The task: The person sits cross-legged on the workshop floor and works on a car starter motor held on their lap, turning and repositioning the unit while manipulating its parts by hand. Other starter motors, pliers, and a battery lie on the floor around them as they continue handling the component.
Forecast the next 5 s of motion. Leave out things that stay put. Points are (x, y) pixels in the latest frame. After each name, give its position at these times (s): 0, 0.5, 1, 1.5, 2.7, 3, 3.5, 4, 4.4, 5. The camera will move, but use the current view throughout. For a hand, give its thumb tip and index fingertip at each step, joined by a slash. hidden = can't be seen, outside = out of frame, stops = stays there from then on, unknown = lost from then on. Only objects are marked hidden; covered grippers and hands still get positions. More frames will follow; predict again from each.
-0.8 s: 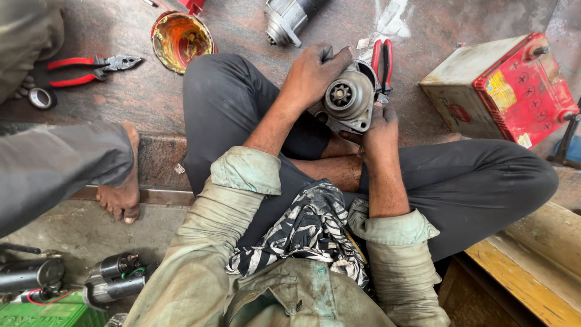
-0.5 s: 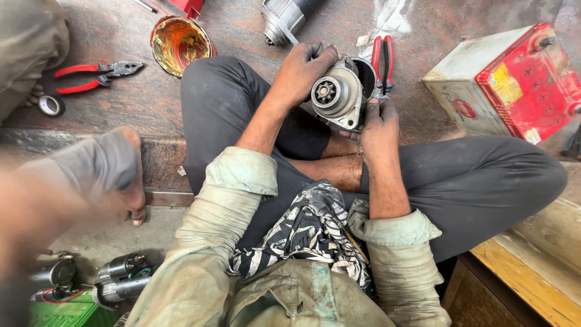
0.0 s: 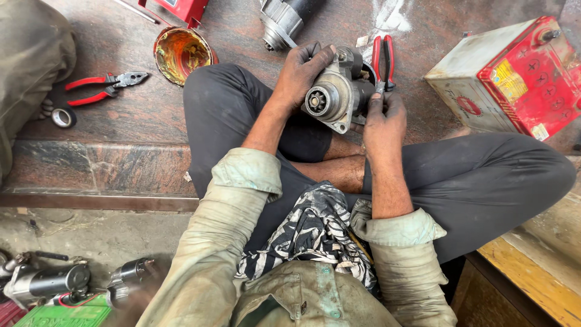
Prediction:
silver and black starter motor: (338, 93) (337, 92) (344, 92) (350, 89) (358, 87) (368, 94) (369, 94) (369, 81) stops
thin metal hand file: (360, 121) (366, 120) (352, 129) (353, 120) (381, 92) (387, 99) (384, 100) (391, 109) (389, 113) (397, 93)
left hand: (333, 49)/(324, 69) (339, 55)/(314, 61) (351, 61)/(329, 55) (355, 57)/(333, 51) (380, 54)/(356, 51) (399, 62)/(375, 47) (400, 60)/(380, 50) (370, 88)/(348, 68) (381, 117)/(347, 73) (378, 124)/(352, 69)
right hand: (376, 96)/(371, 102) (373, 103)/(374, 107) (343, 125)/(347, 113) (347, 116)/(347, 105) (369, 95)/(367, 81) (372, 102)/(375, 92) (376, 104)/(370, 91) (391, 116)/(394, 109) (383, 111)/(381, 99) (389, 98)/(388, 89)

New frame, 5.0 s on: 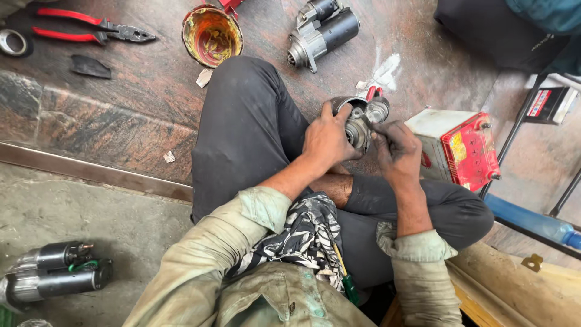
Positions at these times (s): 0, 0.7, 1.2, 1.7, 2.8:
silver and black starter motor: (363, 122) (358, 116) (352, 114) stops
thin metal hand file: (383, 136) (374, 145) (364, 136) (370, 146) (367, 152)
left hand: (359, 157)/(350, 106) (358, 146)/(340, 101) (343, 112)/(332, 93) (345, 113)/(335, 101) (332, 117)/(323, 113)
right hand: (376, 138)/(377, 131) (366, 142)/(368, 136) (360, 138)/(364, 130) (367, 145)/(368, 132) (362, 150)/(365, 142)

